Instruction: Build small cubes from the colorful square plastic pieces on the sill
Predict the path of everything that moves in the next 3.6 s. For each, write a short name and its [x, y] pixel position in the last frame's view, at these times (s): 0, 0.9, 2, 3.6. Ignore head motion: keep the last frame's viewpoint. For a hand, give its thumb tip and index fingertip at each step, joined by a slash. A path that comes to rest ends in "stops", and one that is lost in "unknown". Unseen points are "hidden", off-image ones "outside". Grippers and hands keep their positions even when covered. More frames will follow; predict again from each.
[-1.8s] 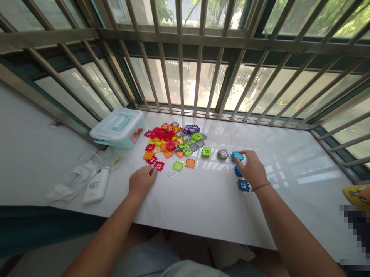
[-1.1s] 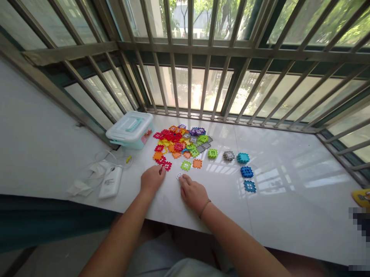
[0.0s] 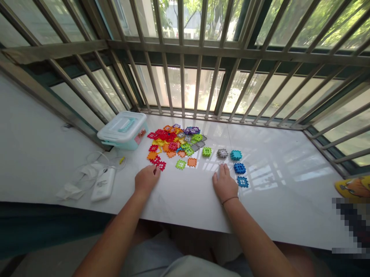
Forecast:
left hand: [157, 169]/[155, 174] [159, 167]/[156, 174] [198, 259]/[193, 265] outside/[224, 264]
right hand: [217, 173]/[222, 164] [219, 192]/[221, 198] [219, 203]/[221, 209] [197, 215]/[200, 223]

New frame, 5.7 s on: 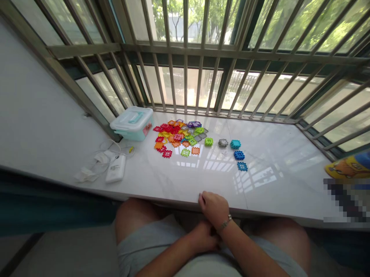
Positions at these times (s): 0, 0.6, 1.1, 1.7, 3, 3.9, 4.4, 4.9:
crimson square plastic piece: [167, 154] [167, 154] [167, 154] [167, 156] [215, 175] [213, 161] [211, 152] [211, 152]
crimson square plastic piece: [162, 149] [162, 149] [162, 149] [161, 151] [201, 180] [203, 176] [203, 173] [202, 172]
right hand: [202, 195]/[205, 202] [202, 195]/[204, 202] [209, 190]/[213, 198] [210, 190]/[212, 197] [211, 189]/[209, 181] [209, 177]/[211, 167] [210, 166]/[209, 160] [201, 179]/[203, 171]

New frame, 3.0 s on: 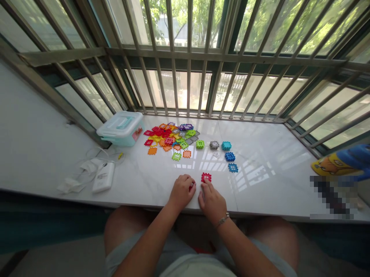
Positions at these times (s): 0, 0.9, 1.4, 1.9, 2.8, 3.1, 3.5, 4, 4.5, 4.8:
crimson square plastic piece: [206, 178] [205, 163] [202, 155] stops
crimson square plastic piece: [192, 184] [193, 180] [194, 177] [193, 176] [194, 168] [194, 168] [194, 169] [194, 170] [194, 169] [196, 157]
left hand: [194, 184]/[195, 184] [197, 186]/[197, 189] [192, 182]/[195, 178] [157, 160]/[156, 164] [159, 154]/[158, 158] stops
right hand: [202, 193]/[201, 185] [201, 180]/[202, 170] [202, 169]/[201, 163] [192, 183]/[194, 175] [196, 174]/[197, 170] [196, 174]/[197, 167] [195, 175]/[197, 166] [196, 174]/[197, 170] [196, 173]/[197, 170] [198, 162]/[200, 160]

